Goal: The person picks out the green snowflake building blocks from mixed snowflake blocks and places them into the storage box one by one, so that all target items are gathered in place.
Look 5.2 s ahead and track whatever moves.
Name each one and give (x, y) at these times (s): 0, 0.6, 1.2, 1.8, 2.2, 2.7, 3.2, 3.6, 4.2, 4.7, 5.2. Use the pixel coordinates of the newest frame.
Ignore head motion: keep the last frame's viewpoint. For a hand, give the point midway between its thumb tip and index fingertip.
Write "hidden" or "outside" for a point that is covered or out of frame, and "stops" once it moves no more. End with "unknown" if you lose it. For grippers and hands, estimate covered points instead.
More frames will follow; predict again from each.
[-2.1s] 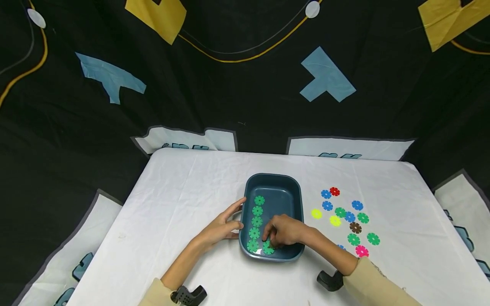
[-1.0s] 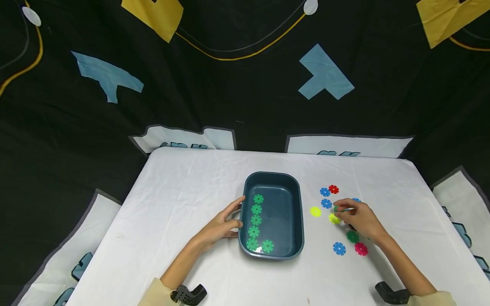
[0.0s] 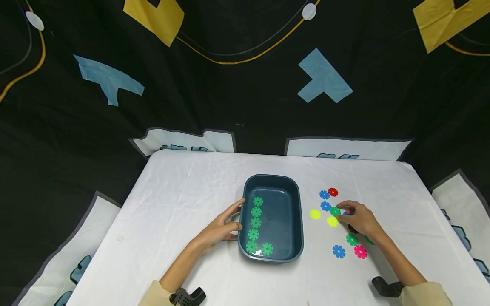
green snowflake block: (335, 212) (334, 211) (297, 215) (271, 224) (267, 230) (267, 232) stops
right hand: (331, 211) (329, 210) (291, 212) (265, 221) (262, 228) (261, 229) (260, 229) (277, 218) (344, 214) (356, 215) (354, 216)

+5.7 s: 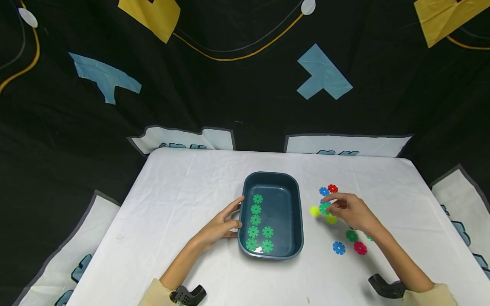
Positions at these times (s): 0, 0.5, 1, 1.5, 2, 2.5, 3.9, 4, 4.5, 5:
green snowflake block: (325, 208) (283, 212) (270, 216) (269, 218) stops
green snowflake block: (370, 238) (370, 238) (370, 238) (370, 238) (370, 238) hidden (372, 235) (372, 235) (356, 222) (304, 200)
right hand: (317, 205) (276, 208) (263, 213) (262, 215) (260, 215) (292, 211) (366, 234) (366, 234) (348, 218) (297, 198)

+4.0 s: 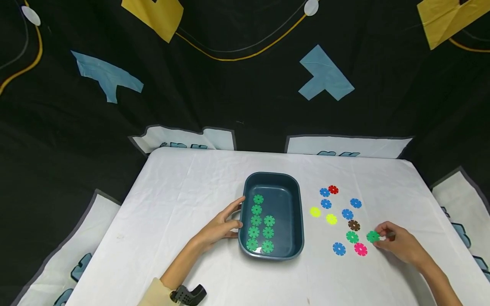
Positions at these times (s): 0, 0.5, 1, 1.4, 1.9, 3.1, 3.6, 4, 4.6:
green snowflake block: (373, 236) (357, 223) (305, 201) (279, 201) (271, 206) stops
right hand: (367, 235) (349, 219) (298, 199) (273, 197) (264, 203) (284, 198) (337, 223) (344, 236) (342, 237)

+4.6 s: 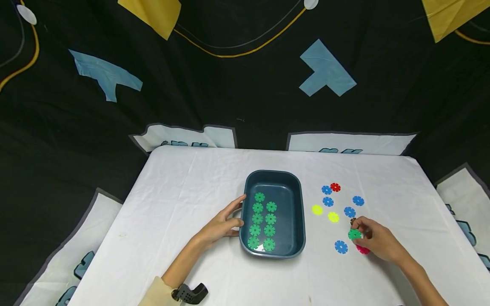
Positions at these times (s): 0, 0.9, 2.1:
green snowflake block: (354, 235) (309, 203) (272, 195)
right hand: (344, 235) (302, 201) (265, 192)

